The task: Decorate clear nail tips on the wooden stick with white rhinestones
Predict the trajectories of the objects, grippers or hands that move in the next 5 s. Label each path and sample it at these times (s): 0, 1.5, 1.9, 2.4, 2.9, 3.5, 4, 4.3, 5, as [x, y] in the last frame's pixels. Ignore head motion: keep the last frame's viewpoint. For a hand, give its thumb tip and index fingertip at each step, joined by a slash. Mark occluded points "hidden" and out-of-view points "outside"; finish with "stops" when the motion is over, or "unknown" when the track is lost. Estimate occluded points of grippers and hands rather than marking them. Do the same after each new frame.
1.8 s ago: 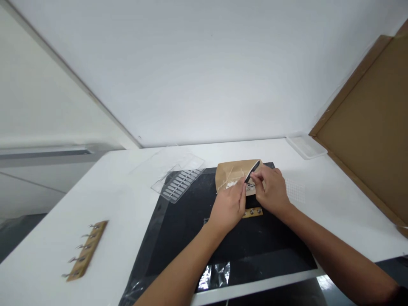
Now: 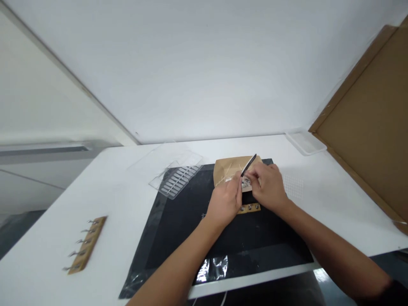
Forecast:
metal nail file: [247, 167] [203, 175] [207, 181] stops
clear nail tip: [246, 173] [247, 183] [235, 198] [239, 202] [240, 202] [208, 187] [220, 198] [226, 204] [228, 210]
left hand: [241, 183]/[245, 173] [199, 179]/[197, 186] [230, 191]/[235, 195] [237, 203]/[241, 200] [239, 205]/[241, 199] [209, 187]/[202, 186] unknown
right hand: [250, 170]/[253, 178] [250, 183]/[256, 188] [242, 198]/[249, 209] [241, 205]/[249, 216] [237, 205]/[242, 199] [229, 215]/[233, 205] [225, 216]/[226, 209] [232, 210]/[232, 207] [239, 210]/[238, 205]

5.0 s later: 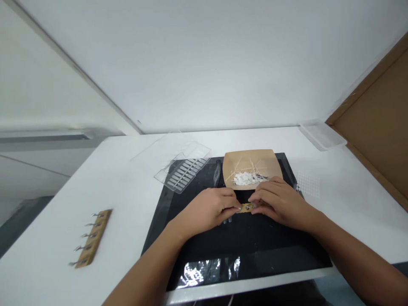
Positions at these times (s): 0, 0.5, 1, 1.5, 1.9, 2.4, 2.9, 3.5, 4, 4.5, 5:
left hand: [239, 208]/[242, 212] [242, 210]/[241, 205] [241, 207]/[237, 210] [240, 207]/[238, 209] [238, 210]/[237, 205] [228, 207]/[235, 206] [237, 207]/[236, 206] [242, 206]/[239, 206] [238, 205]/[235, 204] [233, 201]/[231, 200] [232, 202]/[232, 201]
right hand: [253, 209]/[251, 203] [252, 211]/[251, 204] [252, 212]/[251, 204] [250, 215]/[250, 204] [247, 220]/[250, 204] [233, 216]/[242, 204] [233, 214]/[240, 203] [232, 217]/[242, 205] [237, 216]/[243, 207] [238, 215]/[242, 210] [237, 210]/[243, 215]

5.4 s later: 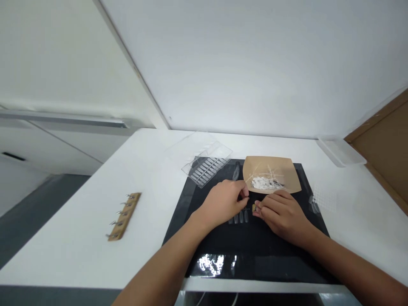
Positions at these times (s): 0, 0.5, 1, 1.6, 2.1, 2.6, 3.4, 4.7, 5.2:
clear nail tip: hidden hidden hidden hidden hidden hidden [309, 200] [293, 206] [292, 209]
strip of clear nail tips: [239, 217] [243, 211] [241, 218] [239, 228] stops
left hand: [244, 199]/[246, 199] [243, 224]/[245, 205] [241, 222]/[247, 210] [223, 224]/[228, 214] [220, 213]/[219, 204] [220, 211]/[218, 202] [221, 198]/[217, 192] [284, 213]/[295, 213] [289, 210]/[294, 206]
right hand: [256, 211]/[261, 215] [257, 216]/[261, 213] [310, 188]/[312, 193] [306, 185]/[307, 191] [322, 176]/[321, 178] [318, 194]/[321, 189] [315, 204]/[314, 206] [296, 215]/[300, 212] [294, 218]/[296, 213]

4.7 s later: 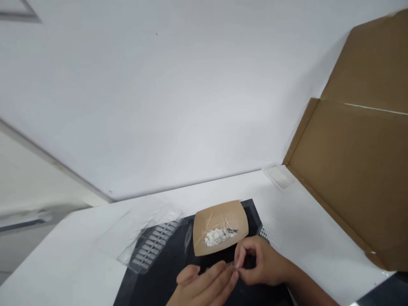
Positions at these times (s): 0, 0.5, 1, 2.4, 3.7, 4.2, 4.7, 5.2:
clear nail tip: [234, 268] [231, 275] [219, 254] [227, 260] [225, 256] stops
left hand: [220, 287]/[236, 277] [224, 281]/[233, 269] [213, 256]/[220, 252] [222, 269]/[228, 260] [221, 262]/[224, 258] stops
right hand: [239, 278]/[242, 271] [232, 287]/[239, 275] [221, 260]/[226, 255] [226, 263]/[231, 259] [228, 256]/[226, 257] [227, 262]/[229, 261] stops

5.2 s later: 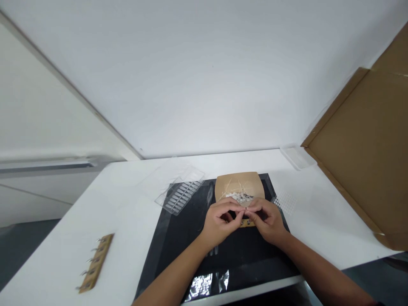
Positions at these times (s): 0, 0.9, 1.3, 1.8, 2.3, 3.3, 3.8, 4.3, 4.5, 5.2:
clear nail tip: [245, 210] [245, 212] [245, 214] [245, 215] [244, 216] [248, 212] [248, 214] [249, 215] [250, 214] [254, 209]
left hand: [243, 212]/[245, 212] [243, 214]/[247, 213] [242, 217]/[248, 216] [242, 217]/[247, 216] [240, 218]/[245, 217] [243, 219]/[248, 217] [244, 220]/[248, 219] [244, 219]/[247, 218] [245, 221]/[249, 216] [238, 223]/[250, 219]
right hand: [247, 213]/[248, 216] [248, 213]/[249, 217] [248, 215]/[249, 219] [248, 215]/[249, 219] [246, 217]/[246, 219] [252, 213]/[247, 213] [252, 217]/[248, 219] [251, 216]/[248, 219] [252, 214]/[249, 218] [257, 209]/[255, 212]

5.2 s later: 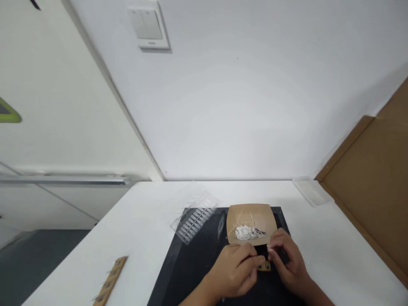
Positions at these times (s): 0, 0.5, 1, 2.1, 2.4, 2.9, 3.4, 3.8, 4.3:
metal nail file: [221, 227] [221, 227] [221, 227] [219, 226] [218, 224] [241, 212] [250, 223] [254, 224] [252, 220]
clear nail tip: [268, 248] [268, 241] [269, 238] [271, 234] [267, 235] [265, 234] [254, 227] [259, 225] [253, 225]
left hand: [252, 264]/[264, 260] [252, 266]/[265, 267] [244, 253]/[253, 250] [217, 233]/[213, 235] [213, 229]/[210, 232] [236, 222]/[237, 217] [245, 232]/[247, 229] [248, 235]/[253, 232] [247, 234]/[250, 231]
right hand: [272, 249]/[270, 253] [272, 246]/[268, 246] [274, 240]/[271, 244] [275, 235]/[272, 240] [271, 235]/[271, 242] [268, 233]/[268, 240] [258, 225]/[257, 232] [264, 225]/[259, 230] [257, 226]/[254, 232]

